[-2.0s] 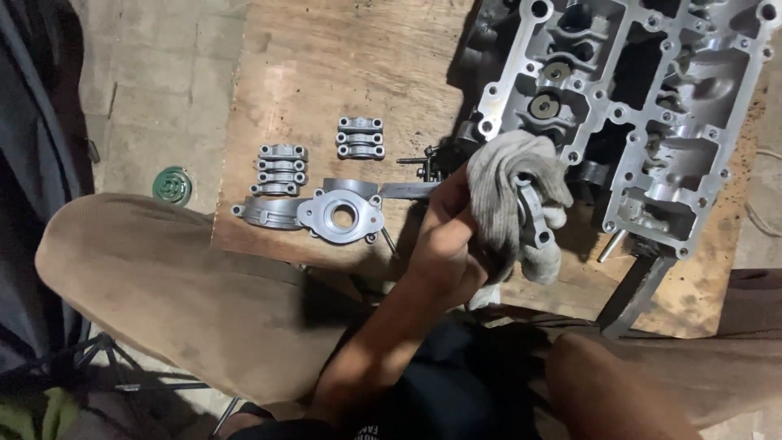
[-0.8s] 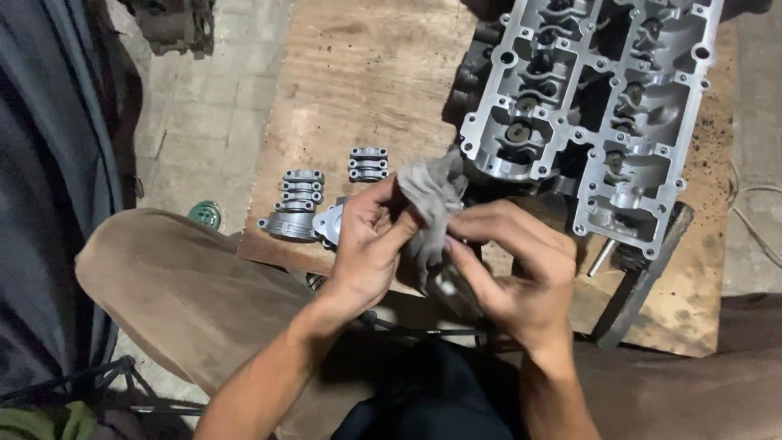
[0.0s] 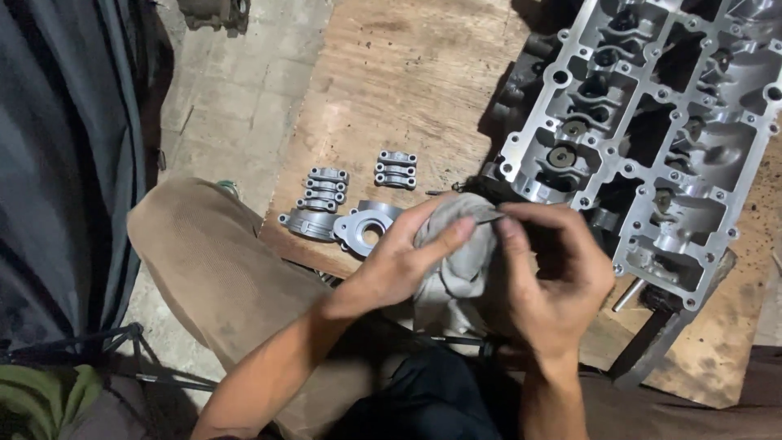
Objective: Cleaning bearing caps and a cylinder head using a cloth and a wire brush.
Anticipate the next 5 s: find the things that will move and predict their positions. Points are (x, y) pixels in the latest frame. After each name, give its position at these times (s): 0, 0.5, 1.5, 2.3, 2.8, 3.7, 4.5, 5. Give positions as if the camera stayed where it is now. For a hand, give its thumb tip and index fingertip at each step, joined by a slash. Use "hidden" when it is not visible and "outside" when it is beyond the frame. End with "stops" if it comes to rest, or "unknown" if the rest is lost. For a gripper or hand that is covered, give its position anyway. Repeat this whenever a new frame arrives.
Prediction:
grey cloth rag: (455, 259) (459, 248) (451, 245) (469, 299) (478, 329) (474, 323) (501, 285) (521, 256)
small aluminium bearing cap: (485, 216) (455, 227) (478, 235) (420, 219) (392, 196) (393, 203) stops
small aluminium bearing cap: (395, 181) (395, 181) (395, 181) (395, 181) (395, 181) (397, 184) (413, 189) (537, 214)
left hand: (465, 227)/(483, 217) (430, 202)/(456, 193) (458, 247)/(466, 233) (501, 340)/(512, 310) (494, 330)/(494, 321) (489, 328)/(487, 319) (485, 332)/(496, 314) (502, 281)/(518, 226)
right hand: (499, 226)/(510, 208) (503, 235)/(523, 225) (485, 251)/(498, 233) (447, 234)/(454, 225) (409, 213)/(420, 203) (419, 203)/(429, 180) (431, 209)/(441, 191) (528, 267)/(571, 240)

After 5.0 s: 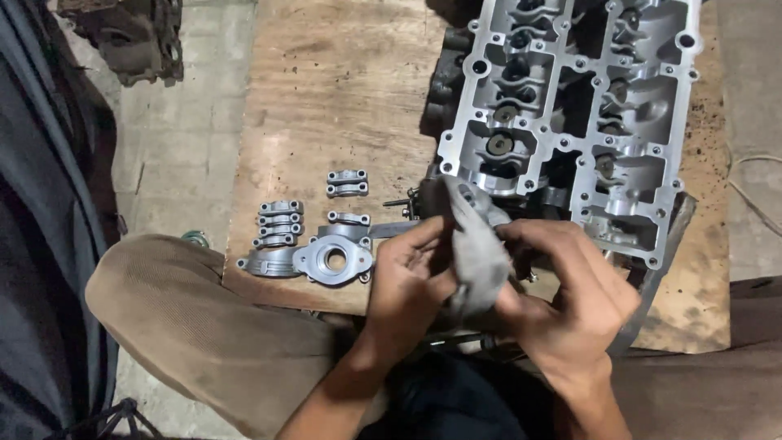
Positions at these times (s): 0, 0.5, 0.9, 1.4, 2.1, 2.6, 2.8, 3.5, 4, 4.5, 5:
grey cloth rag: (474, 251) (498, 256) (490, 264) (458, 233) (452, 234) (462, 248) (478, 254) (448, 258) (463, 258) (472, 254) (460, 256)
small aluminium bearing cap: (479, 208) (525, 252) (519, 247) (513, 242) (475, 248) (503, 246) (502, 244) (484, 270) (509, 279) (505, 272) (501, 265)
left hand: (458, 280)/(468, 221) (494, 238)/(504, 238) (484, 252)/(498, 254) (461, 248)/(459, 224) (442, 257)/(435, 228) (448, 269)/(473, 197) (481, 266)/(489, 206) (444, 259)/(451, 255) (465, 275)/(464, 260) (472, 268)/(469, 237) (452, 263)/(466, 232)
right hand: (480, 261)/(513, 228) (517, 271)/(552, 249) (496, 299)/(535, 271) (520, 277)/(551, 257) (476, 287)/(506, 268) (515, 280)/(525, 261) (506, 281)/(523, 259) (494, 300)/(508, 278) (505, 296)/(520, 272) (488, 279)/(512, 266) (461, 297)/(486, 278)

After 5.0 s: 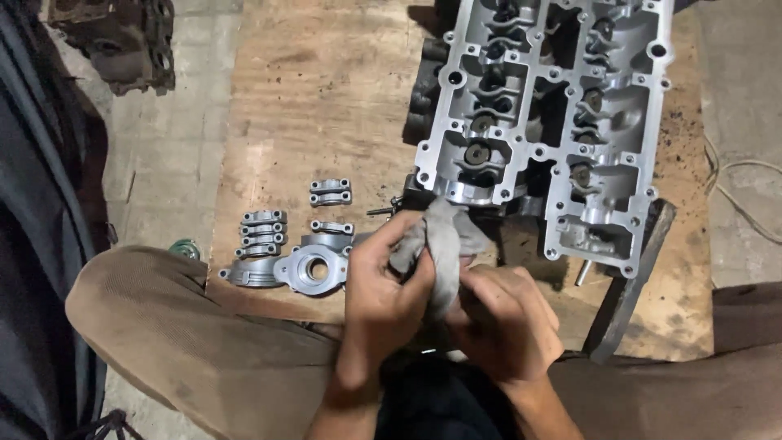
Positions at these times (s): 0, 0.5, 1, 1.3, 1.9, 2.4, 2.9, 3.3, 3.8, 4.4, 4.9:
grey cloth rag: (440, 254) (413, 227) (455, 242) (453, 255) (458, 252) (460, 250) (459, 248) (472, 254) (440, 247) (428, 233) (447, 252)
small aluminium bearing cap: (482, 262) (479, 256) (493, 268) (484, 270) (485, 249) (474, 244) (463, 238) (475, 244) (458, 227) (438, 208) (464, 255)
left hand: (432, 261)/(446, 229) (410, 247)/(429, 209) (462, 263)/(451, 244) (449, 258)/(451, 225) (467, 257)/(461, 233) (461, 277)/(474, 262) (459, 259)/(493, 248) (483, 283)/(495, 258) (449, 255)/(486, 212) (419, 222)/(453, 205) (449, 254)/(476, 258)
right hand: (443, 295)/(466, 276) (489, 282)/(513, 265) (486, 283)/(508, 264) (484, 286)/(506, 265) (491, 268)/(511, 246) (491, 283)/(509, 266) (521, 286)/(532, 272) (510, 276)/(528, 254) (528, 278)/(514, 262) (681, 299)/(557, 256) (489, 267)/(494, 241)

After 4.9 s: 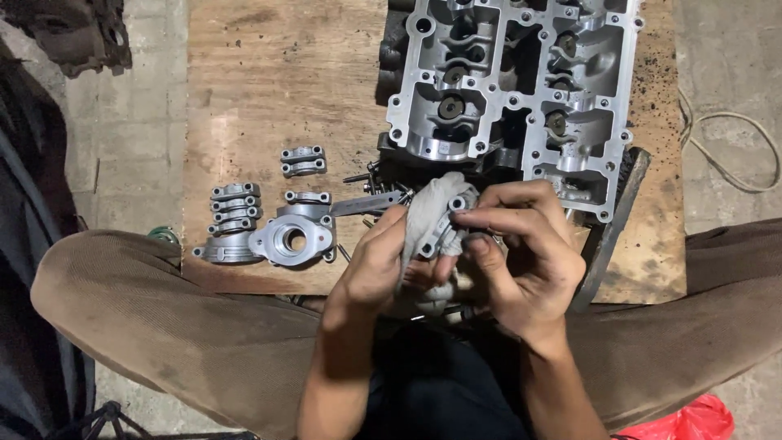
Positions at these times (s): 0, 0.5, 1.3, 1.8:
grey cloth rag: (425, 226) (406, 220) (423, 215) (442, 219)
small aluminium bearing cap: (441, 227) (482, 243) (498, 223) (499, 235)
left hand: (427, 228)/(454, 230) (408, 198)/(437, 173) (422, 232)/(390, 171) (441, 255)/(379, 178)
right hand: (465, 237)/(468, 211) (501, 249)/(509, 228) (533, 240)/(500, 242) (527, 254)/(501, 250)

